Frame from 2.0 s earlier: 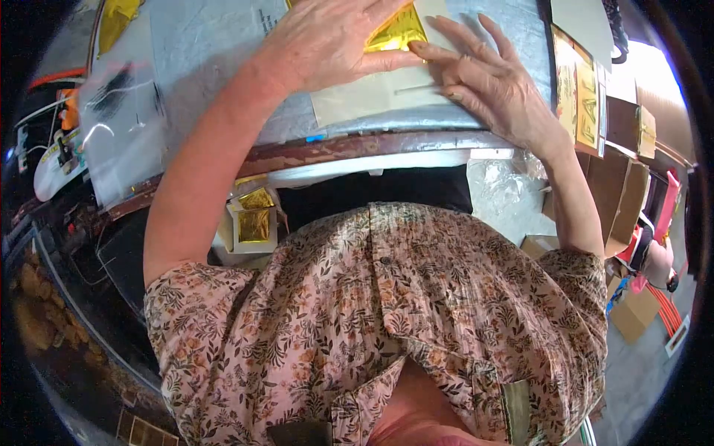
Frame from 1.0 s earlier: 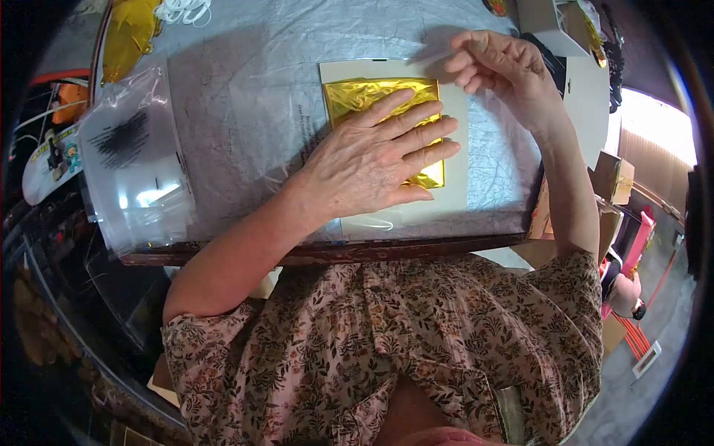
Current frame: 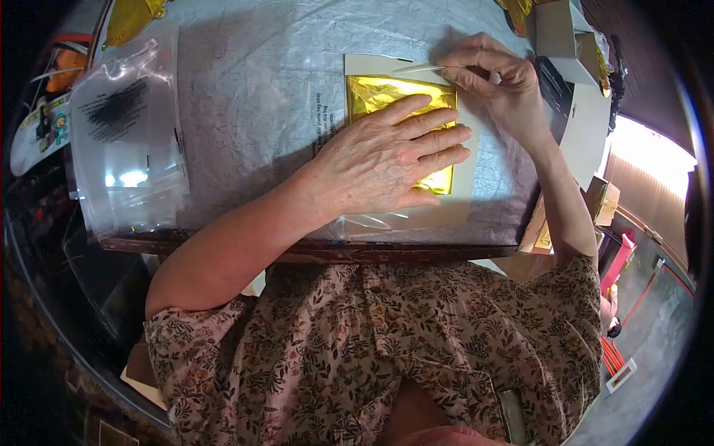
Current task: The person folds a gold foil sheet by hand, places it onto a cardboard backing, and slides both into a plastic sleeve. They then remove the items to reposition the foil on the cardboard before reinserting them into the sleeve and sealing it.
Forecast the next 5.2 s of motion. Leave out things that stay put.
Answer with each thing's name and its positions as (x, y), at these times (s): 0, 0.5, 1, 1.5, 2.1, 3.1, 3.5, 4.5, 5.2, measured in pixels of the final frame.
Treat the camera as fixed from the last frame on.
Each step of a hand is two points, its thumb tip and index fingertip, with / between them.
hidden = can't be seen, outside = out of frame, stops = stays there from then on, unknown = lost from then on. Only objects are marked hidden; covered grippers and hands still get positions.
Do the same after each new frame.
thin translucent straw: (418, 69) (405, 73) (403, 73) (410, 80) hidden (472, 86) (448, 84) (465, 79) (461, 79)
left hand: (433, 197)/(465, 152) (430, 201)/(460, 156) (427, 208)/(457, 156) (429, 210)/(455, 158) (429, 213)/(454, 162) (430, 206)/(471, 166) (431, 211)/(467, 166) (423, 220)/(466, 164) (422, 220)/(466, 164)
right hand: (447, 79)/(439, 68) (444, 84)/(433, 65) (452, 98)/(436, 66) (454, 104)/(429, 72) (445, 106)/(430, 84) (507, 102)/(501, 90) (485, 96)/(478, 80) (509, 88)/(498, 80) (503, 86)/(486, 66)

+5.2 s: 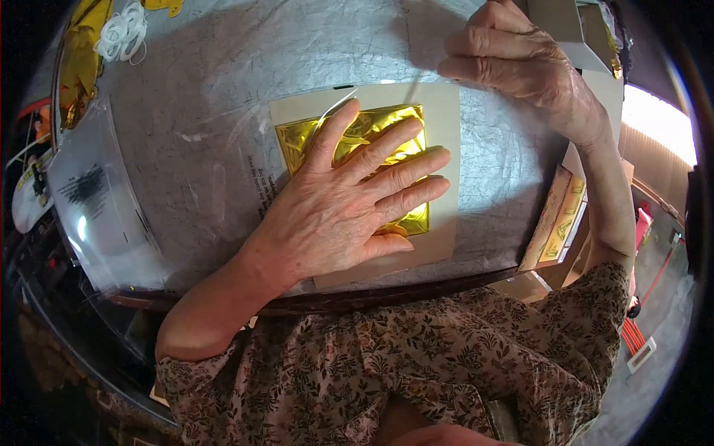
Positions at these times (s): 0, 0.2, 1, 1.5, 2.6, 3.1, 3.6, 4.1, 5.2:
folded gold foil sheet: (357, 169) (357, 169) (355, 169) hidden (359, 177) (354, 167) (359, 173) (365, 173) (367, 156)
cardboard backing sheet: (369, 183) (369, 182) (369, 183) hidden (371, 198) (367, 190) (371, 194) (376, 195) (381, 178)
clear plastic sleeve with printed warning: (286, 194) (286, 194) (286, 194) (286, 194) (286, 194) (286, 194) (286, 194) (297, 180) (307, 185)
right hand: (478, 83)/(449, 59) (481, 101)/(454, 74) (472, 68)/(447, 55) (470, 89)/(447, 73) (539, 148)/(523, 108) (430, 136)/(399, 103) (496, 158)/(476, 130) (469, 146)/(465, 133) (429, 167)/(426, 149)

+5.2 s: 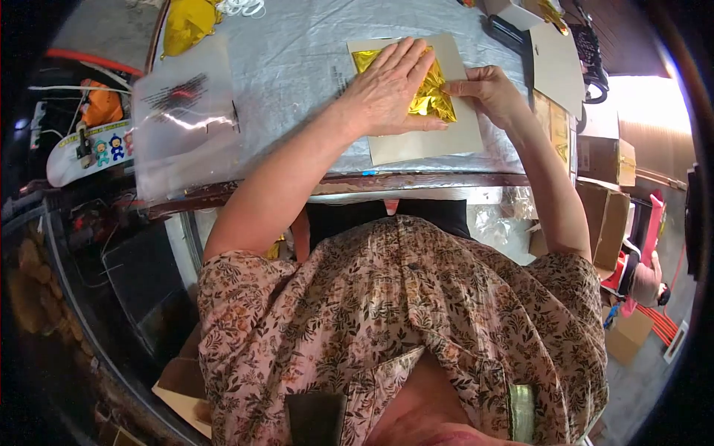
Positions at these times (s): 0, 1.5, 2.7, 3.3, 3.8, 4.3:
folded gold foil sheet: (406, 85) (400, 107) (377, 112) (438, 99) (440, 95) (428, 106)
cardboard backing sheet: (416, 99) (405, 119) (380, 118) (449, 103) (449, 101) (441, 110)
clear plastic sleeve with printed warning: (368, 100) (375, 115) (382, 114) (449, 101) (452, 100) (441, 109)
left hand: (440, 125)/(427, 48) (366, 73)/(407, 46) (372, 97)/(409, 77) (412, 69)/(418, 71) (406, 63)/(419, 61) (434, 100)/(432, 84)
right hand: (445, 88)/(442, 85) (455, 131)/(445, 123) (442, 137)/(436, 130) (493, 123)/(490, 120) (488, 140)/(478, 129) (473, 148)/(467, 137)

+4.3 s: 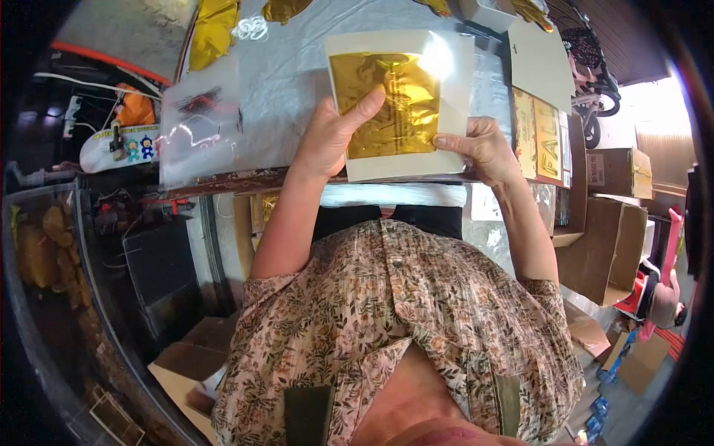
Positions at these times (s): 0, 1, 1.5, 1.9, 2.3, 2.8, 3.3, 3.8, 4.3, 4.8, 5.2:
folded gold foil sheet: (386, 105) (326, 100) (330, 82) (368, 94) (375, 136) (399, 140) (394, 90) (380, 130) (383, 153) (380, 148) (383, 140)
cardboard backing sheet: (398, 107) (342, 99) (343, 73) (379, 80) (387, 123) (404, 126) (392, 80) (386, 123) (401, 130) (406, 123) (406, 130)
clear plastic sleeve with printed warning: (402, 107) (347, 99) (348, 73) (381, 78) (389, 120) (405, 123) (399, 82) (393, 123) (397, 136) (401, 134) (405, 135)
thin translucent straw: hidden hidden (468, 45) hidden hidden hidden hidden hidden (401, 138) (401, 172) (412, 132)
left hand: (379, 95)/(387, 85) (303, 96)/(310, 82) (310, 84)/(316, 67) (347, 101)/(359, 75) (323, 103)/(329, 76) (356, 93)/(364, 81) (371, 104)/(369, 88) (376, 143)/(384, 117) (375, 153)/(387, 116) (363, 127)/(380, 107) (377, 138)/(386, 113)
right hand: (437, 141)/(433, 133) (480, 56)/(474, 42) (480, 67)/(473, 46) (444, 101)/(443, 82) (439, 118)/(438, 103) (460, 109)/(454, 104) (477, 105)/(512, 65) (426, 143)/(423, 116) (422, 164)/(407, 150) (420, 181)/(418, 168) (424, 159)/(418, 147)

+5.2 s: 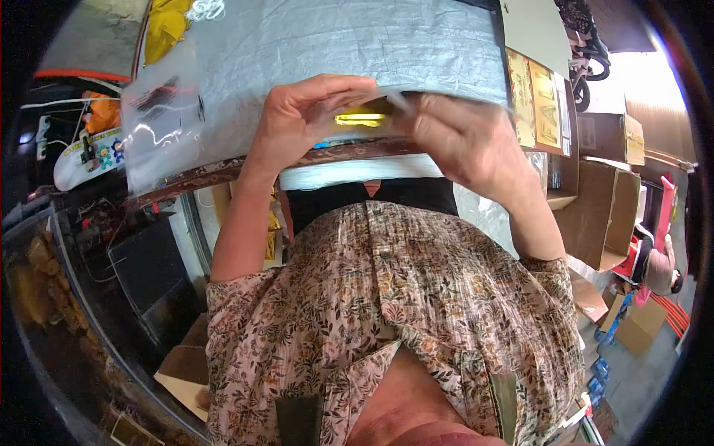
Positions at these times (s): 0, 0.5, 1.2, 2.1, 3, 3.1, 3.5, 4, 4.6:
folded gold foil sheet: (364, 114) (361, 65) (370, 62) (365, 48) (389, 34) (395, 34) (384, 50) (375, 59) (373, 76)
cardboard backing sheet: (390, 100) (372, 54) (385, 54) (379, 36) (393, 18) (396, 19) (386, 35) (378, 46) (375, 60)
clear plastic sleeve with printed warning: (390, 107) (376, 50) (387, 50) (369, 34) (391, 15) (395, 17) (383, 31) (376, 42) (374, 55)
thin translucent straw: (399, 104) (401, 48) outside hidden hidden hidden hidden hidden hidden
left hand: (357, 112)/(365, 81) (330, 12)/(345, 12) (339, 16)/(355, 19) outside/(346, 8) (310, 25)/(332, 7) (315, 29)/(333, 12) (319, 9)/(330, 7) (308, 12)/(319, 12) outside
right hand: (416, 135)/(408, 122) (522, 11)/outside outside outside (469, 14)/(447, 13) (471, 21)/(451, 19) (454, 35)/(435, 30) (447, 31)/(431, 31) (432, 18)/(423, 16)

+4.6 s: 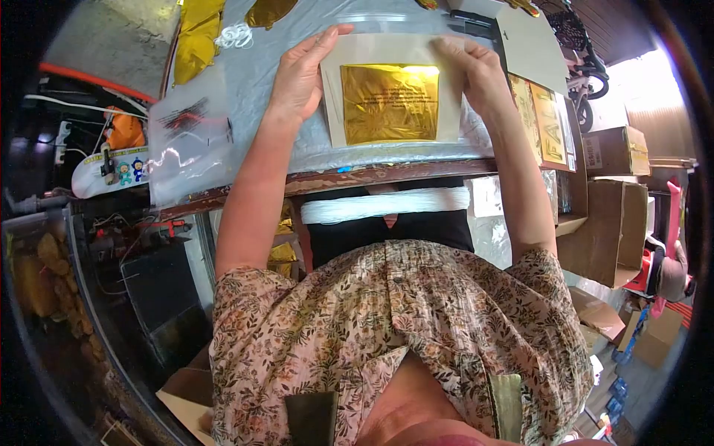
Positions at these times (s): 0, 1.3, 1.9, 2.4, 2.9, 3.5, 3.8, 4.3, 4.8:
folded gold foil sheet: (390, 104) (368, 103) (372, 110) (366, 91) (381, 107) stops
cardboard backing sheet: (392, 90) (373, 89) (380, 93) (371, 78) (386, 101) (386, 101) (386, 101) (381, 100) (380, 99)
clear plastic sleeve with printed warning: (390, 85) (369, 83) (377, 88) (369, 74) (385, 96) (385, 96) (385, 96) (379, 95) (379, 94)
left hand: (331, 32)/(349, 30) (335, 37)/(343, 25) (341, 39)/(352, 32) (313, 32)/(326, 25) (335, 40)/(338, 31) (328, 64)/(329, 51) (346, 64)/(346, 58) (330, 63)/(327, 44) (327, 64)/(324, 50)
right hand: (439, 49)/(432, 48) (354, 30)/(336, 13) (352, 26)/(349, 18) outside (553, 242)/(552, 244) (568, 256)/(575, 257) (534, 136)/(527, 118) (414, 60)/(419, 48) (417, 65)/(421, 33)

